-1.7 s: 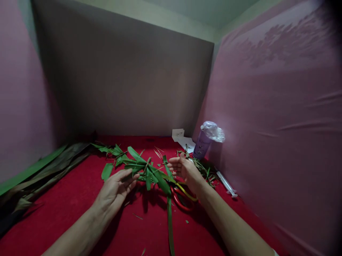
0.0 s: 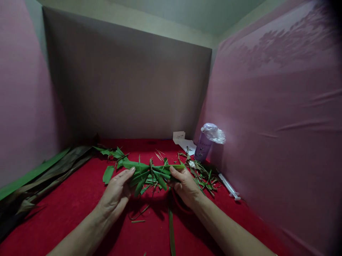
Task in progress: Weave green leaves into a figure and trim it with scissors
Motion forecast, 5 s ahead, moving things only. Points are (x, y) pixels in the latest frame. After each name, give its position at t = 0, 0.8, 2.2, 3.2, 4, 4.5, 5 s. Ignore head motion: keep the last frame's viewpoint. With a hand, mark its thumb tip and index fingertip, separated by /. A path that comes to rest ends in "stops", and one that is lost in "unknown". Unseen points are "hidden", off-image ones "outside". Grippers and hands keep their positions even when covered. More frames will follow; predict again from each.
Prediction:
woven green leaf figure: (151, 171) (150, 165) (151, 183) (149, 180) stops
left hand: (137, 171)/(138, 170) (138, 172)/(139, 169) (143, 190)/(139, 195) (145, 190)/(144, 196) (142, 187)/(142, 194) (141, 190)/(141, 197) (146, 189)/(145, 197)
right hand: (170, 168)/(168, 169) (161, 177)/(158, 173) (169, 167)/(169, 169) (161, 190)/(158, 187) (161, 189)/(162, 188) (163, 189)/(163, 187) (160, 180)/(160, 186)

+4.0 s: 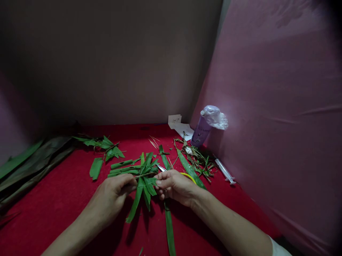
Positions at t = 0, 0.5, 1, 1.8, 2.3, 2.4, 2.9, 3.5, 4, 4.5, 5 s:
woven green leaf figure: (142, 176) (143, 176) (141, 175) (140, 175) (141, 177) (140, 177) (139, 176) (139, 176) (144, 161) (142, 165) (143, 172)
left hand: (133, 184)/(134, 191) (133, 188)/(134, 195) (138, 186)/(139, 193) (138, 186)/(139, 193) (141, 188)/(143, 195) (140, 188)/(141, 196) (137, 188)/(137, 197) (135, 188)/(138, 192) (139, 175)/(140, 191) (139, 180)/(136, 180) (143, 183)/(140, 181)
right hand: (155, 186)/(156, 183) (158, 186)/(158, 182) (154, 178)/(154, 183) (153, 181)/(153, 183) (151, 192)/(150, 184) (152, 191)/(150, 181) (153, 186)/(155, 175) (154, 182)/(159, 170) (155, 180)/(158, 166) (154, 180)/(154, 171) (152, 189)/(153, 179)

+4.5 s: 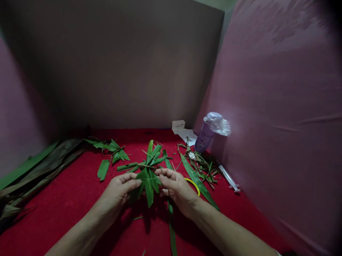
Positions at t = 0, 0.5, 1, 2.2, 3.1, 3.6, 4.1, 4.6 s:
woven green leaf figure: (147, 167) (148, 174) (148, 176) (150, 180) (148, 176) (144, 179) (148, 201) (151, 160)
left hand: (144, 181)/(141, 181) (147, 184)/(144, 182) (148, 186)/(141, 183) (150, 190)/(142, 186) (148, 187)/(140, 183) (142, 189)/(134, 184) (138, 207)/(144, 199) (119, 162)/(115, 163)
right hand: (158, 182)/(158, 174) (156, 191)/(157, 182) (155, 192)/(155, 184) (152, 192)/(152, 193) (154, 190)/(155, 187) (169, 166)/(170, 175) (162, 175)/(160, 178) (165, 162)/(167, 165)

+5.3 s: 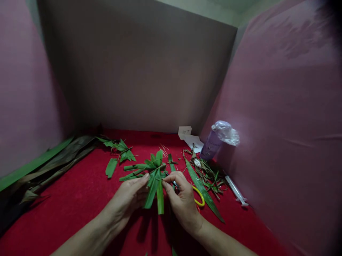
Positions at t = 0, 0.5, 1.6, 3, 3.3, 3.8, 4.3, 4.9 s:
woven green leaf figure: (158, 169) (160, 170) (156, 175) (148, 166) (152, 168) (149, 165) (150, 164) (154, 168)
red and yellow scissors: (194, 195) (194, 195) (194, 195) (194, 195) (194, 195) (181, 198) (185, 194) (182, 202)
left hand: (152, 176)/(156, 183) (154, 182)/(156, 179) (151, 183)/(144, 182) (145, 175)/(140, 172) (148, 180)/(142, 174) (144, 176)/(141, 173) (144, 178)/(139, 174) (149, 183)/(143, 177)
right hand: (166, 183)/(165, 187) (163, 188)/(162, 192) (160, 194)/(159, 199) (173, 175)/(169, 176) (174, 173)/(171, 173) (190, 199)/(188, 198) (180, 195)/(182, 175) (171, 176)/(175, 179)

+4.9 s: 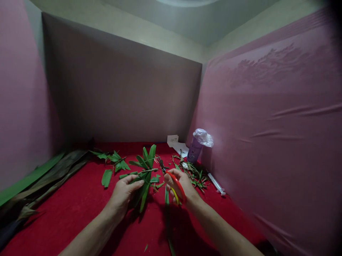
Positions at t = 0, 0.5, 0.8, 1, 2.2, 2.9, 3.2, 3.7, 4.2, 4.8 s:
woven green leaf figure: (150, 171) (149, 171) (149, 171) (146, 169) (141, 164) (142, 164) (141, 162) (150, 168) (153, 171) (152, 169)
red and yellow scissors: (173, 184) (171, 184) (171, 184) (172, 189) (162, 205) (162, 205) (168, 201) (178, 184) stops
left hand: (146, 182)/(141, 180) (147, 183)/(140, 179) (147, 182)/(141, 179) (144, 180)/(139, 178) (140, 177)/(136, 175) (141, 178)/(137, 176) (140, 176)/(134, 175) (145, 180)/(141, 176) (147, 183)/(144, 179) (151, 182)/(146, 181)
right hand: (164, 173)/(167, 177) (160, 174)/(165, 179) (159, 174)/(164, 180) (166, 177)/(166, 182) (153, 197)/(156, 200) (150, 198)/(158, 201) (157, 195)/(163, 195) (167, 168)/(164, 172) (162, 163)/(165, 169) (159, 165)/(159, 167)

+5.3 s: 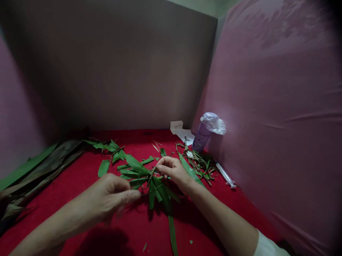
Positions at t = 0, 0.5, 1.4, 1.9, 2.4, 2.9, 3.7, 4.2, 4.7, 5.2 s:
woven green leaf figure: (151, 176) (146, 187) (144, 190) (144, 191) (144, 191) (144, 191) (144, 189) (144, 189) (146, 183) (146, 186)
left hand: (140, 191)/(131, 205) (141, 178)/(148, 179) (141, 180)/(145, 183) (140, 180)/(144, 182) (139, 180)/(143, 181) (137, 177)/(144, 171) (139, 182)/(144, 177) (141, 182)/(146, 184) (129, 163)/(129, 158) (136, 168)/(136, 170)
right hand: (157, 167)/(159, 169) (149, 175)/(151, 179) (151, 178)/(150, 182) (151, 178)/(150, 182) (151, 178)/(151, 182) (152, 178)/(151, 182) (152, 182)/(148, 183) (152, 182)/(148, 183) (155, 172)/(153, 176) (152, 172)/(150, 175)

